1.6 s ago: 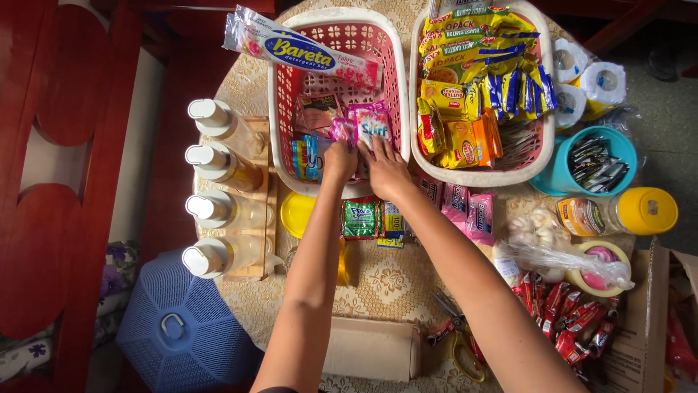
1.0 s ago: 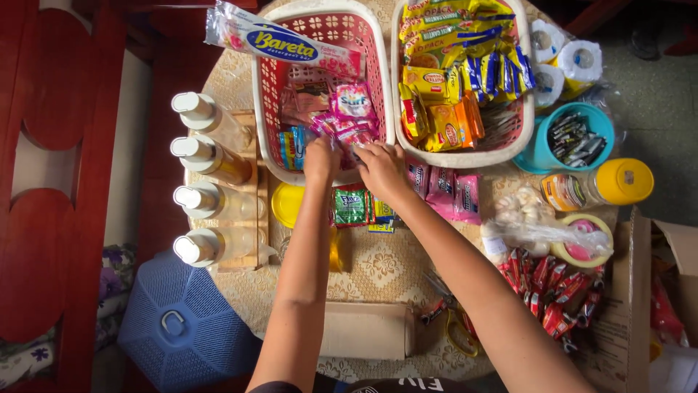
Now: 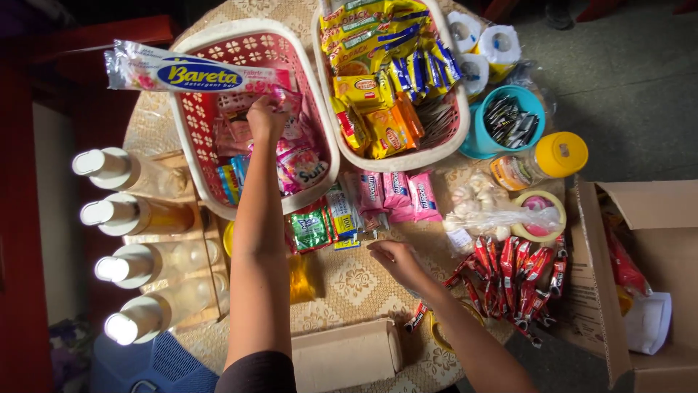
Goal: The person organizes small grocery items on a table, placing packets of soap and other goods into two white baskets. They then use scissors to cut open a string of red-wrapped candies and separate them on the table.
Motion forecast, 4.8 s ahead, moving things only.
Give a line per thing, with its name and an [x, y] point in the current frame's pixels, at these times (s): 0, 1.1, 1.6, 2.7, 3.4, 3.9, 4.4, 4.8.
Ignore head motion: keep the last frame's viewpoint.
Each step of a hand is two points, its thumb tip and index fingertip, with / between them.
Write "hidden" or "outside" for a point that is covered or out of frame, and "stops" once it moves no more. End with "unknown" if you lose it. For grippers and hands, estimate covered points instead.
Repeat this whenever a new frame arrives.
pink Surf detergent sachets: [302, 168] [295, 162] [288, 169] [293, 154] [296, 145] [292, 157] [300, 161] [295, 162]
left hand: [288, 106]/[277, 105] [296, 123]/[268, 107] [266, 81]/[270, 90] [286, 167]/[270, 164] [292, 153]/[273, 152] [244, 139]/[234, 131] [241, 145]/[233, 154] [234, 137]/[244, 126]
right hand: [372, 253]/[368, 247] [309, 188]/[305, 184] [303, 200]/[300, 194] [298, 185]/[299, 172] [309, 199]/[312, 196] [317, 206]/[298, 174] [297, 204]/[307, 179] [330, 218]/[328, 200]

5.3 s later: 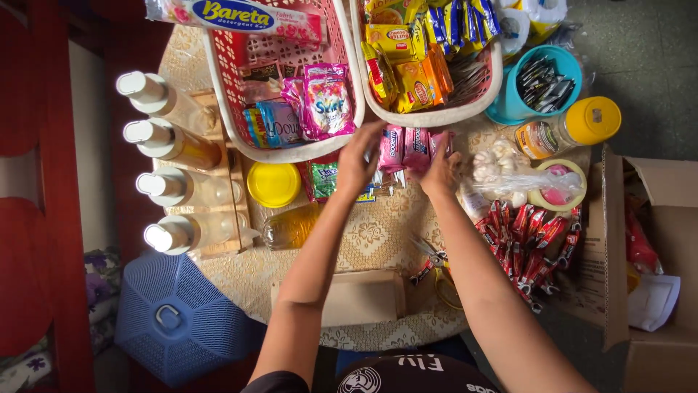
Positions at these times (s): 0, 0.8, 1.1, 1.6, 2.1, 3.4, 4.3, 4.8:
pink Bioderm soap packs: [438, 147] [378, 119] [281, 21] [297, 56] [304, 60] stops
pink Bioderm soap packs: [416, 147] [416, 147] [416, 147] [416, 147] [385, 144] [354, 123] [304, 56] [304, 56]
pink Bioderm soap packs: [392, 147] [392, 147] [392, 147] [392, 147] [392, 147] [392, 147] [392, 147] [387, 165]
left hand: [378, 145]/[383, 122] [269, 70]/[267, 55] [294, 71]/[275, 50] [278, 73]/[273, 37] [278, 66]/[266, 34] [331, 110]/[333, 100] [293, 62]/[272, 37] [350, 128]/[355, 113]
right hand: [407, 174]/[449, 130] [389, 147]/[380, 81] [310, 48]/outside [317, 53]/[287, 38] [388, 155]/[402, 154] [360, 142]/[341, 96] [309, 63]/[279, 19] [384, 168]/[408, 154]

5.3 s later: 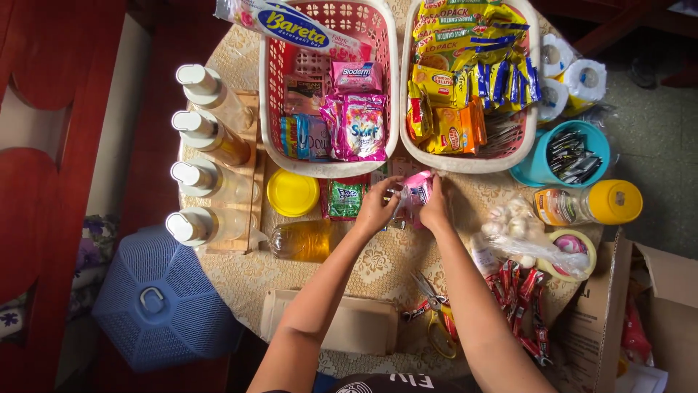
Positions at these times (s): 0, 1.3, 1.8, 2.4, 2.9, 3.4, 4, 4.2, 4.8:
pink Bioderm soap packs: [416, 194] [288, 48] [310, 51] [315, 65] [332, 83] stops
strip of red sachets: [520, 300] [520, 300] [520, 300] [520, 300] [520, 300] [520, 300] [518, 293] [509, 292] [432, 199]
left hand: [398, 195]/[400, 178] [301, 47]/[280, 31] [309, 35]/[282, 31] [293, 54]/[290, 57] [389, 176]/[391, 166] [423, 219]/[420, 209] [477, 308]/[480, 279] [477, 325]/[475, 280] [395, 221]/[399, 201]
right hand: [415, 206]/[434, 175] [386, 108]/[382, 92] [383, 105]/[377, 93] [390, 164]/[385, 162] [435, 233]/[442, 218] [471, 283]/[471, 270] [507, 300]/[541, 272] [507, 296]/[519, 271] [436, 213]/[446, 186]

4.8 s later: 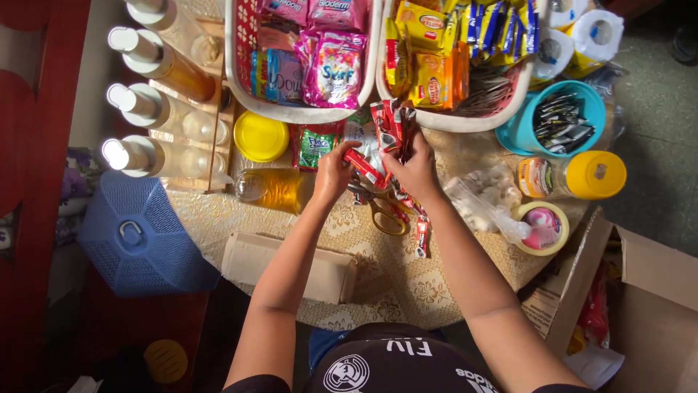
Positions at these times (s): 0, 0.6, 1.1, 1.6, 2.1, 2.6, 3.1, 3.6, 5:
strip of red sachets: [384, 142] [365, 136] [351, 132] [350, 121] [396, 141] [415, 126] [417, 123] [441, 179] [406, 178]
yellow-handled scissors: [380, 207] [375, 201] [378, 195] [405, 185] [467, 117] [480, 114] [455, 196] [439, 200] [404, 227]
left hand: [352, 164]/[358, 144] [319, 160]/[322, 148] [327, 159]/[339, 182] [328, 150]/[341, 141] [389, 188]/[391, 161] [361, 150]/[388, 118] [388, 130]/[399, 96] [404, 175]/[423, 147] [365, 197]/[374, 177]
right hand: [381, 154]/[395, 126] [390, 221]/[382, 202] [396, 215]/[388, 188] [429, 212]/[408, 187] [431, 123]/[452, 111] [462, 127]/[450, 122] [466, 224]/[435, 188] [449, 188]/[426, 203] [403, 250]/[413, 213]

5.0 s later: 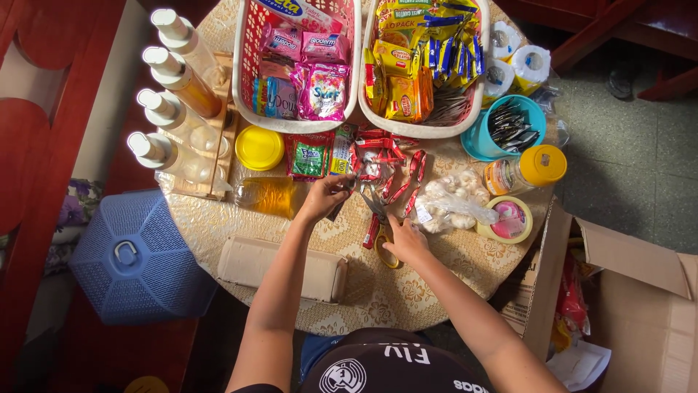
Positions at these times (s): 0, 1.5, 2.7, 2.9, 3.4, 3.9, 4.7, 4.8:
strip of red sachets: [376, 158] [329, 100] [306, 86] [306, 84] [316, 88] [323, 91] [334, 131] [341, 136]
yellow-handled scissors: [383, 224] [333, 146] [319, 123] [317, 118] [321, 117] [328, 118] [359, 120] [364, 123]
left hand: [347, 194]/[354, 176] [289, 121]/[298, 93] [283, 111]/[292, 86] [283, 109]/[293, 84] [293, 113]/[302, 88] [302, 116]/[314, 89] [307, 155]/[323, 133] [318, 163]/[333, 144]
right hand: [383, 247]/[391, 214] [336, 136]/[329, 164] [320, 114]/[314, 137] [320, 122]/[311, 127] [329, 117]/[315, 129] [334, 122]/[318, 131] [348, 133]/[352, 126] [350, 134]/[357, 125]

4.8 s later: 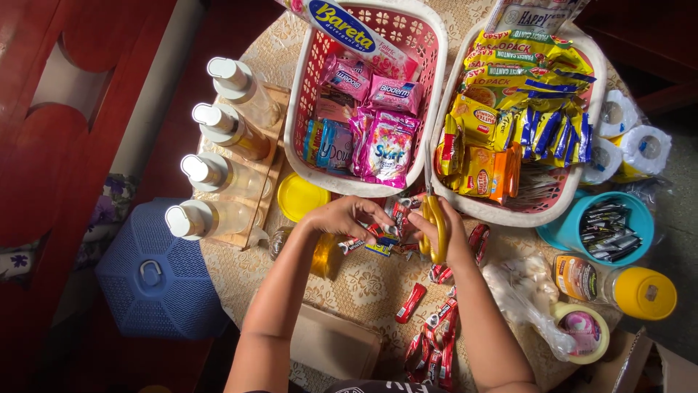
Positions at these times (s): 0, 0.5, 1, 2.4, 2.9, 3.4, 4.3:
strip of red sachets: [401, 216] [422, 249] [432, 231] [486, 274] [487, 327] [480, 334] [484, 341]
yellow-handled scissors: [430, 204] [444, 216] [464, 220] [527, 349] [511, 376] [508, 390] outside
single red sachet: [352, 243] [378, 280] [383, 282] [383, 282] [383, 282] hidden hidden
left hand: [372, 247]/[391, 226] [398, 285]/[411, 274] [416, 228]/[419, 210] [466, 308]/[494, 275] [468, 351]/[500, 325] [465, 362]/[494, 335] [473, 363]/[502, 339]
right hand: [412, 217]/[420, 201] [422, 232]/[436, 213] [436, 231]/[456, 213] [539, 348]/[524, 363] [522, 390]/[498, 383] outside/[490, 387] outside/[497, 387]

